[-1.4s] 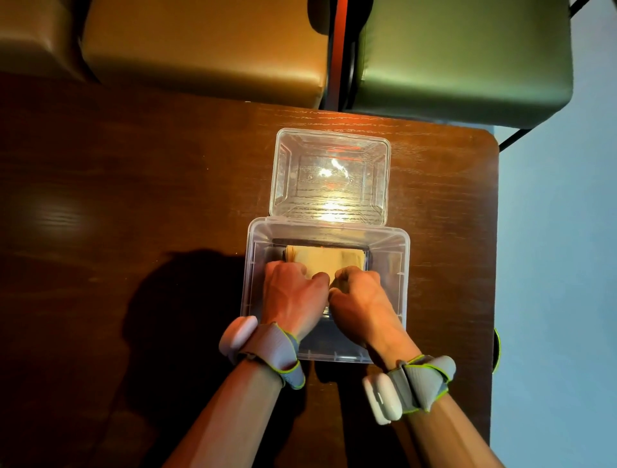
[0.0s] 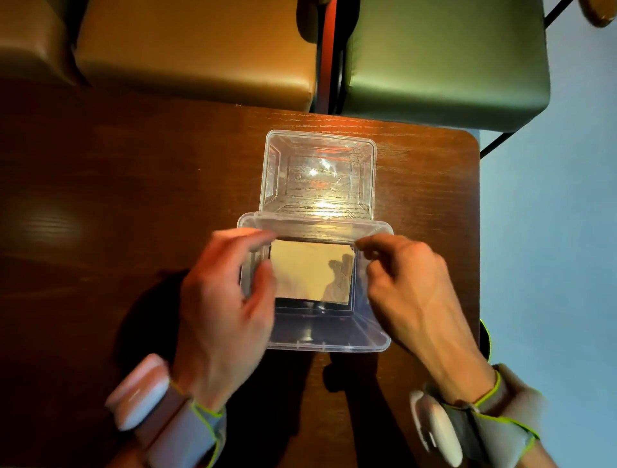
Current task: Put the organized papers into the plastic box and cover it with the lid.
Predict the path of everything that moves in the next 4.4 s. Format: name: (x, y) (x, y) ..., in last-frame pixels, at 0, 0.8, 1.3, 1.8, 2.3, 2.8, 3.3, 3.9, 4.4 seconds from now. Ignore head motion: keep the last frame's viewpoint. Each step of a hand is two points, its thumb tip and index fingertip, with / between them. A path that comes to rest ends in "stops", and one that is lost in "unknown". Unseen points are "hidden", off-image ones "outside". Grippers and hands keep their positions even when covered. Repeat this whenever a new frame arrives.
clear plastic lid: (319, 176) (319, 173) (320, 175) (325, 99) (316, 180) (306, 271) (309, 284) stops
left hand: (267, 255)/(276, 230) (268, 153)/(270, 171) (280, 153)/(278, 174) (246, 83)/(266, 109) (146, 172)/(193, 157) (206, 287)/(220, 259) (231, 310)/(230, 276) (234, 320)/(229, 282) (235, 273)/(247, 270)
right hand: (369, 259)/(352, 234) (377, 175)/(370, 180) (373, 165)/(368, 174) (404, 109)/(416, 88) (454, 205)/(424, 198) (383, 305)/(388, 306) (373, 317)/(380, 311) (384, 318)/(385, 305) (400, 275)/(378, 314)

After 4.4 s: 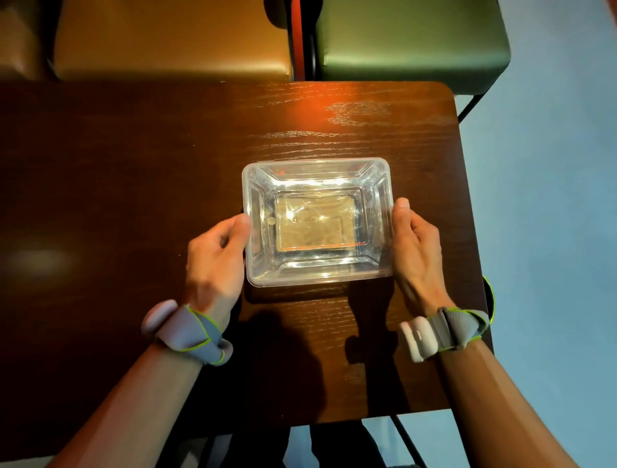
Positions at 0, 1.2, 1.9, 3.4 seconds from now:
clear plastic lid: (318, 221) (320, 219) (322, 219) (319, 208)
left hand: (247, 213)/(257, 219) (247, 212)/(253, 218) (247, 215)/(250, 220) (313, 198)/(284, 155)
right hand: (399, 198)/(385, 238) (395, 197)/(380, 221) (395, 199)/(385, 221) (325, 193)/(333, 151)

